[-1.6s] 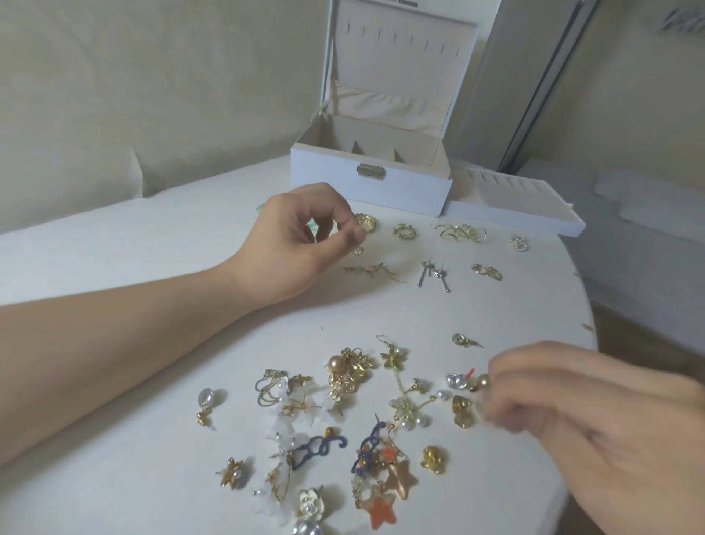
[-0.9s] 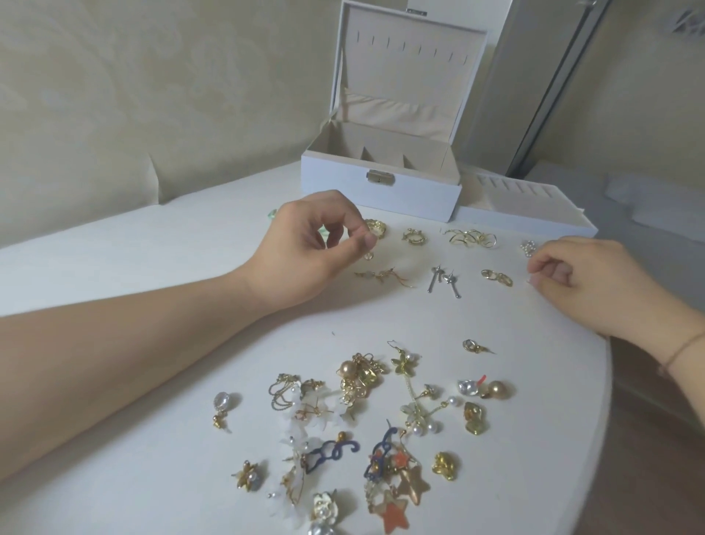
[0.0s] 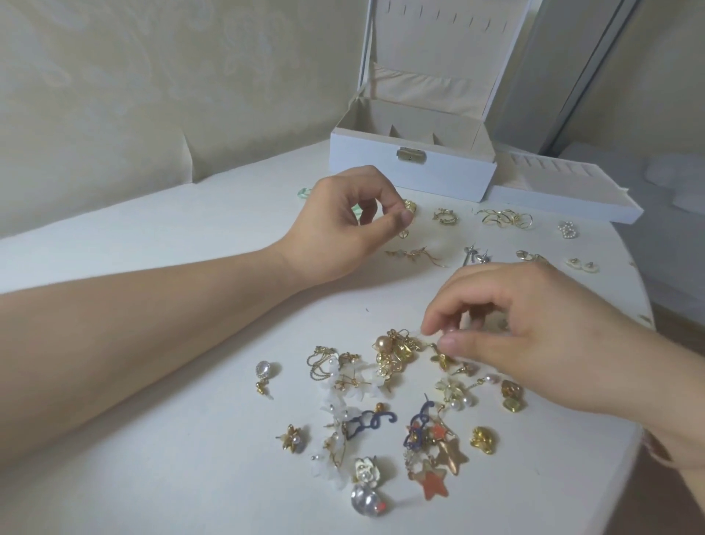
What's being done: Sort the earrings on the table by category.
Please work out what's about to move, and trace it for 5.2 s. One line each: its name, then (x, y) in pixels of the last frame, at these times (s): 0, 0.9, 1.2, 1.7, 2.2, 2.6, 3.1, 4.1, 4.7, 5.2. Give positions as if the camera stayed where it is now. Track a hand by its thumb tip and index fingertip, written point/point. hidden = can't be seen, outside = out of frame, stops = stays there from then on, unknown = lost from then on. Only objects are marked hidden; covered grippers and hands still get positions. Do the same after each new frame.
gold flower dangle earring: (443, 359) (480, 303) (426, 288) (383, 238) (390, 258) (377, 284) (379, 262) (379, 316) hidden hidden
white flower and pearl dangle earring: (454, 392) (454, 392) (454, 392) (454, 392) (445, 346) (415, 242) (432, 193) (465, 240) (447, 262) (343, 240)
orange star dangle earring: (432, 482) (432, 482) (432, 482) (432, 482) (432, 467) (427, 339) (399, 302) (453, 352) (454, 360) (440, 384)
orange star dangle earring: (448, 452) (448, 452) (448, 452) (448, 452) (450, 434) (419, 330) (433, 334) (470, 344) (461, 354) (457, 374)
blue squiggle earring: (419, 425) (419, 425) (419, 425) (419, 425) (412, 405) (412, 352) (415, 351) stops
left hand: (405, 214)/(398, 225) (392, 311)/(388, 323) (422, 289)/(429, 291) (408, 215)/(420, 235) (408, 204)/(440, 247) (418, 232)/(440, 273) (434, 193)/(461, 229) (460, 260)/(430, 272) (441, 288)/(428, 293) (354, 247)/(334, 248)
right hand: (431, 342)/(424, 337) (482, 220)/(482, 187) (419, 213)/(416, 184) (452, 318)/(441, 296) (427, 351)/(437, 339) (416, 229)/(407, 210) (402, 309)/(411, 304) (491, 286)/(466, 318) (485, 278)/(485, 274) (491, 305)/(479, 304)

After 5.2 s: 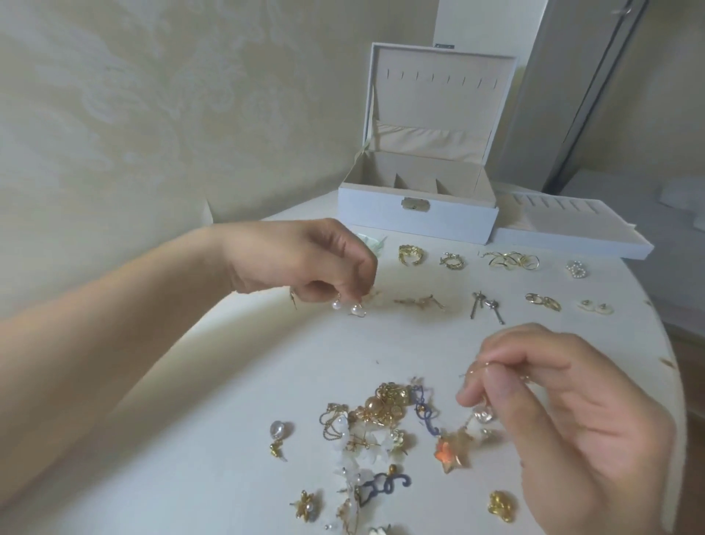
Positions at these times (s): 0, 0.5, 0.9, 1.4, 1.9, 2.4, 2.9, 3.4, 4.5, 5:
white flower and pearl dangle earring: (348, 306) (299, 331) stops
orange star dangle earring: (446, 453) (448, 448) (473, 448) (533, 359) (503, 331) (454, 344) (453, 349) (440, 342) (416, 258) (365, 331)
orange star dangle earring: (463, 441) (476, 426) (483, 420) (587, 323) (511, 332) (491, 347) (478, 359) (565, 386) hidden hidden
left hand: (360, 305)/(341, 307) (323, 326)/(313, 327) (386, 316)/(393, 312) (491, 391)/(516, 399) (465, 329)/(483, 355) (450, 324)/(460, 348) (436, 335)/(437, 362) (457, 307)/(408, 322) (409, 250)/(404, 255) (463, 428)/(418, 407)
right hand: (493, 368)/(481, 367) (503, 359)/(491, 358) (515, 321)/(499, 327) (612, 289)/(598, 284) (531, 351)/(521, 310) (516, 336)/(523, 336) (563, 324)/(542, 325) (615, 321)/(605, 328) (455, 179)/(457, 233) (387, 301)/(366, 319)

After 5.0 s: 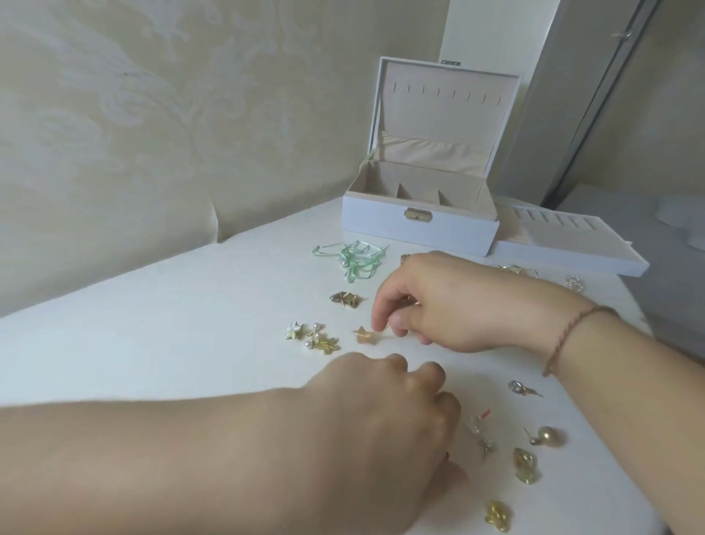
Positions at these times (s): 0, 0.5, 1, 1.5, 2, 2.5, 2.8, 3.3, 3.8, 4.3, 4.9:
orange star dangle earring: hidden (419, 342) (421, 350) (424, 359) stops
blue squiggle earring: (428, 421) (428, 421) (428, 421) (428, 421) (462, 374) (439, 349) (437, 353) (437, 369) (433, 373) (445, 381) (463, 354)
blue squiggle earring: (384, 497) (384, 497) (384, 497) (384, 497) (384, 497) (384, 497) (381, 514) outside (438, 524) (467, 397) (470, 360)
white petal earring: (348, 527) (348, 527) (348, 527) (348, 527) (348, 527) (348, 527) (348, 527) (410, 529) outside stops
left hand: (464, 439)/(419, 417) (321, 325)/(332, 302) (344, 353)/(339, 331) (383, 304)/(368, 294) (476, 347)/(461, 346) (440, 322)/(442, 310) (438, 328)/(441, 316) (440, 342)/(443, 331) (438, 343)/(444, 338) (448, 365)/(459, 354) (452, 343)/(442, 324)
right hand: (391, 311)/(370, 328) (415, 314)/(377, 319) (374, 339)/(367, 340) (410, 433)/(431, 404) (452, 359)/(459, 357) (434, 517)/(395, 486) (465, 512)/(400, 494) outside (429, 515)/(411, 503) (468, 384)/(459, 374) (470, 359)/(476, 354)

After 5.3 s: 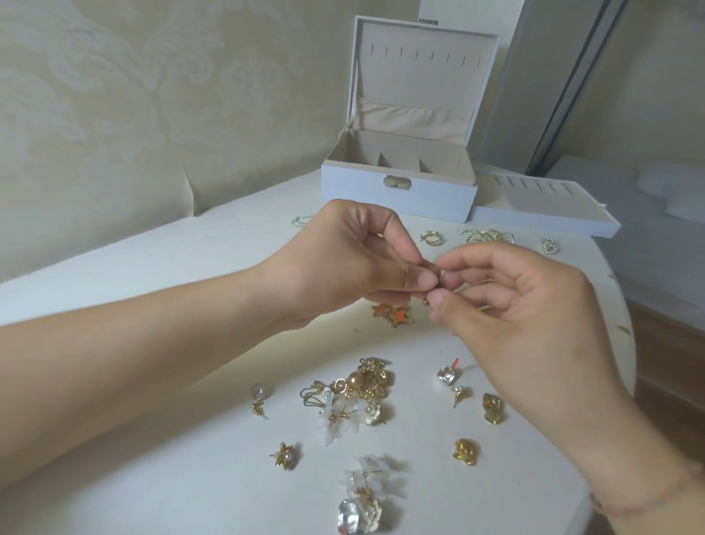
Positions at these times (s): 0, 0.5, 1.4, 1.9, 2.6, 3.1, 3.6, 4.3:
blue squiggle earring: (434, 283) (463, 316) (451, 317) stops
blue squiggle earring: (436, 289) (468, 318) (462, 318) stops
gold pearl stud earring: hidden (516, 382) (516, 382) (504, 386) (465, 330) (443, 314) (549, 280) (548, 290)
gold pearl stud earring: (356, 381) (356, 381) (356, 381) (361, 382) (370, 384) (425, 326) (531, 277) (497, 310)
gold ornate drop earring: hidden hidden (369, 384) (374, 385) (383, 388) (415, 337) (522, 296) (507, 324)
left hand: (432, 285)/(413, 272) (396, 313)/(410, 284) (392, 308)/(399, 309) (374, 387)/(383, 376) (397, 377)/(397, 367) (412, 320)/(423, 307) (398, 309)/(410, 309) (400, 303)/(410, 322)
right hand: (430, 293)/(434, 273) (473, 326)/(465, 304) (489, 357)/(494, 347) (504, 398)/(493, 394) (454, 333)/(459, 324) (436, 341)/(422, 305) (523, 288)/(536, 272) (528, 295)/(528, 288)

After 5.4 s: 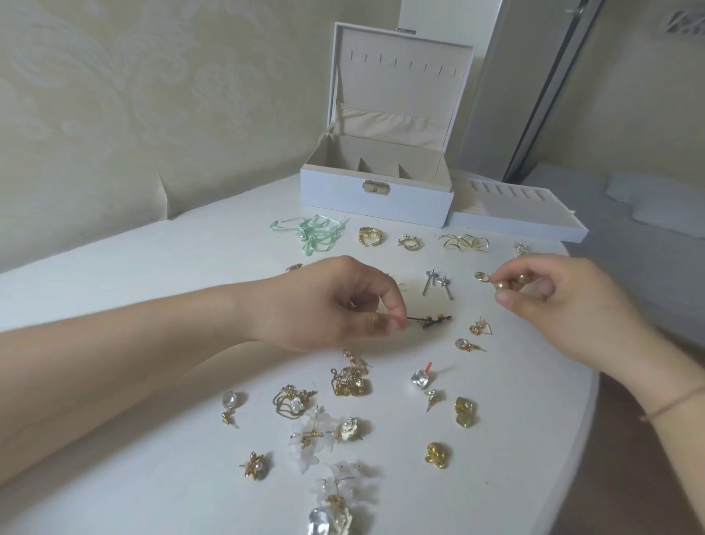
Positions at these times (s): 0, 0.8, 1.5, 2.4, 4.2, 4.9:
gold pearl stud earring: (522, 281) hidden hidden (503, 298) stops
gold pearl stud earring: (502, 287) (502, 313) hidden (500, 311) hidden hidden
gold ornate drop earring: (480, 328) (480, 328) hidden (584, 292) (540, 307) (540, 307)
gold wavy earrings: (293, 402) (293, 402) (293, 402) (293, 402) (293, 402) (289, 383)
left hand: (407, 326)/(407, 331) (365, 325)/(374, 324) (358, 352)/(362, 352) (393, 299)/(396, 296) (305, 424)/(322, 391) (294, 362)/(310, 361)
right hand: (492, 294)/(488, 286) (500, 314)/(484, 302) (476, 309)/(477, 307) (559, 296)/(542, 294) (458, 348)/(465, 344) (459, 348)/(460, 353)

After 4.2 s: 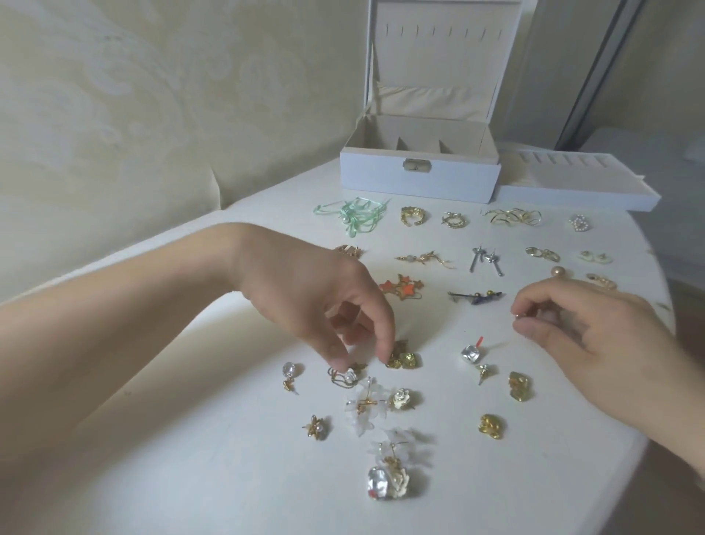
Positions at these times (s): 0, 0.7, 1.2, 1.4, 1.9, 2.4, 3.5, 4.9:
gold wavy earrings: (346, 375) (342, 359) (344, 365) (337, 359) (336, 356) (343, 357) (296, 340) (294, 342)
left hand: (362, 393)/(375, 365) (345, 339)/(360, 338) (355, 341)/(365, 336) (356, 324)/(367, 314) (325, 344)/(346, 339) (326, 342)/(348, 348) (285, 327)/(303, 320) (401, 315)/(412, 323)
right hand: (511, 327)/(518, 322) (512, 326)/(513, 331) (516, 325)/(519, 334) (518, 325)/(518, 334) (520, 329)/(519, 333) (520, 328)/(520, 332) (518, 328)/(518, 316) (524, 361)/(507, 347)

